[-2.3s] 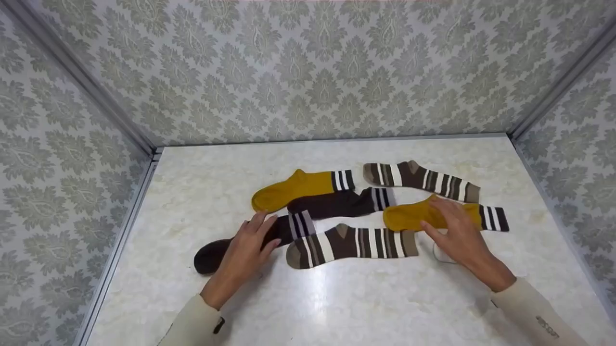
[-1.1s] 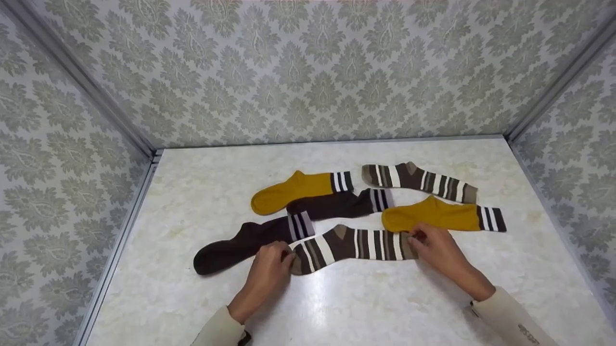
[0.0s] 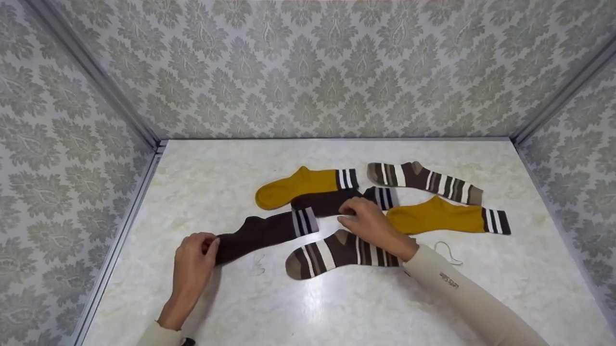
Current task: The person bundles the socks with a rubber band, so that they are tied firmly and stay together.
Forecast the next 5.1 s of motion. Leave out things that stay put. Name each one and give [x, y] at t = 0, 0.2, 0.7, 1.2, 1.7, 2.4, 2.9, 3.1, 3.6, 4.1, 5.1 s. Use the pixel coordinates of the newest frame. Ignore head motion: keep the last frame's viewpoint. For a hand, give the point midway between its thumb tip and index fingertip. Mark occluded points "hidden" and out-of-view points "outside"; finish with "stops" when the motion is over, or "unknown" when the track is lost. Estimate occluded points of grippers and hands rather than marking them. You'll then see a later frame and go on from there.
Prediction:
dark brown sock with grey-striped cuff: [258, 234] [258, 233] [258, 233] [260, 232] [262, 229] [272, 221] [291, 218] [302, 213] [328, 202] [340, 203] [340, 218]
left hand: [213, 238] [204, 236] [209, 238] [211, 240] [209, 239] [219, 236] [238, 231] [248, 227] [274, 211] [286, 209] [279, 217]
right hand: [334, 215] [321, 212] [303, 208] [300, 209] [302, 207] [311, 200] [336, 197] [348, 195] [374, 188] [384, 193] [383, 205]

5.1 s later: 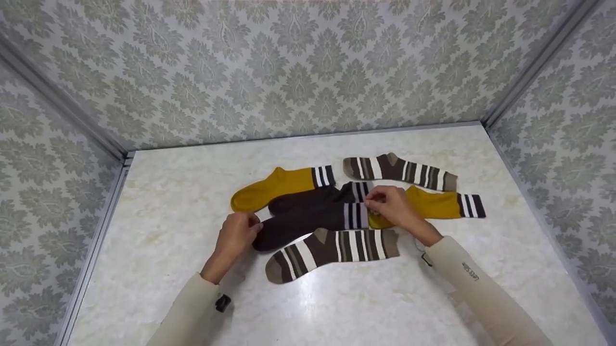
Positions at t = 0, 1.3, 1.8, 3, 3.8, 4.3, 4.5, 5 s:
brown and white striped sock: [398, 169] [398, 169] [396, 168] [359, 184] [327, 217] [323, 242] [324, 247] [326, 250]
left hand: [257, 221] [338, 171] [344, 163] [306, 179] [271, 215] [266, 251] [268, 261] [266, 263]
right hand: [360, 200] [444, 172] [444, 175] [412, 179] [384, 207] [380, 222] [380, 227] [383, 233]

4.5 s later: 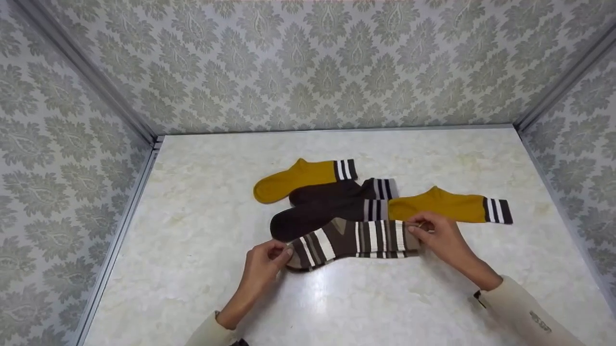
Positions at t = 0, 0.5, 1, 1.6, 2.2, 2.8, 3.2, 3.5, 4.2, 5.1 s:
dark brown sock with grey-striped cuff: [326, 212] [326, 212] [326, 212] [329, 212] [332, 204] [348, 225] [349, 236] [349, 240] [352, 245] [352, 246]
left hand: [286, 249] [284, 251] [282, 244] [272, 212] [279, 210] [292, 230] [293, 235] [292, 242] [295, 249] [289, 208]
right hand: [400, 225] [403, 231] [400, 231] [377, 201] [376, 192] [399, 209] [398, 219] [398, 227] [401, 235] [398, 196]

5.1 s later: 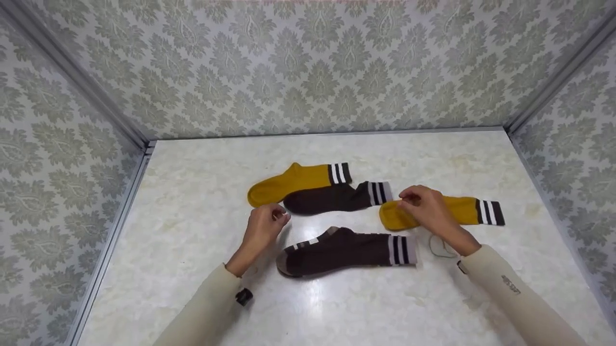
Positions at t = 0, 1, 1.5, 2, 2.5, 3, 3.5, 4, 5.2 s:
dark brown sock with grey-striped cuff: [337, 197] [338, 198] [342, 199] [347, 208] [347, 239] [349, 247] [348, 253] stops
mustard yellow sock with striped cuff: [452, 209] [452, 209] [452, 209] [452, 209] [452, 209] [452, 209] [452, 209] [452, 209] [430, 205]
left hand: [283, 212] [279, 209] [288, 203] [289, 212] [289, 242] [291, 254] [305, 239] [344, 216] [376, 214]
right hand: [392, 199] [381, 188] [384, 187] [397, 194] [402, 223] [402, 237] [419, 227] [464, 201] [474, 202]

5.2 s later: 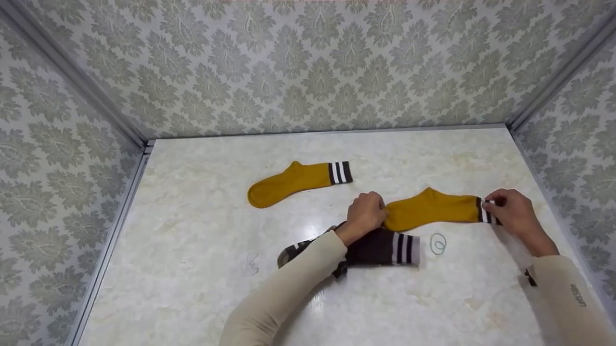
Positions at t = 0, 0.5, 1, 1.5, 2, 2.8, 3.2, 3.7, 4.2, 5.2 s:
mustard yellow sock with striped cuff: [433, 206] [409, 203] [378, 209] [358, 223] [348, 240] stops
left hand: [377, 213] [357, 201] [324, 205] [301, 216] [289, 235] [286, 254] [287, 254] [268, 216] [247, 196] [252, 197]
right hand: [476, 200] [455, 191] [425, 195] [407, 208] [402, 230] [399, 236] [395, 234] [371, 195] [356, 176] [338, 173]

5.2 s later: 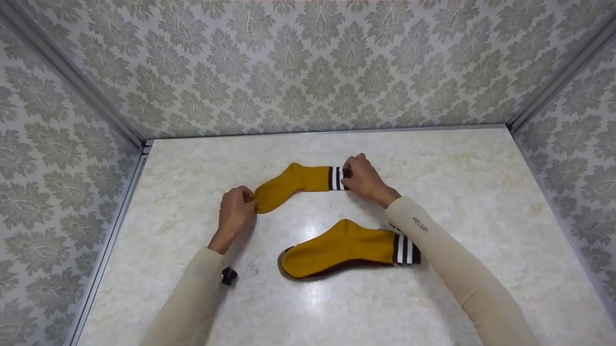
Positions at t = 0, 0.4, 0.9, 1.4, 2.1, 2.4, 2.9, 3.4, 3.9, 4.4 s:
mustard yellow sock with striped cuff: [298, 179] [308, 187] [328, 202] [343, 206] [350, 218] [350, 237] [350, 243] [351, 243] [350, 243] [345, 237]
left hand: [251, 198] [260, 202] [276, 207] [288, 214] [293, 224] [294, 240] [296, 247] [298, 248] [297, 256] [292, 244]
right hand: [338, 173] [346, 177] [369, 189] [392, 200] [406, 208] [403, 227] [406, 237] [406, 240] [402, 245] [400, 232]

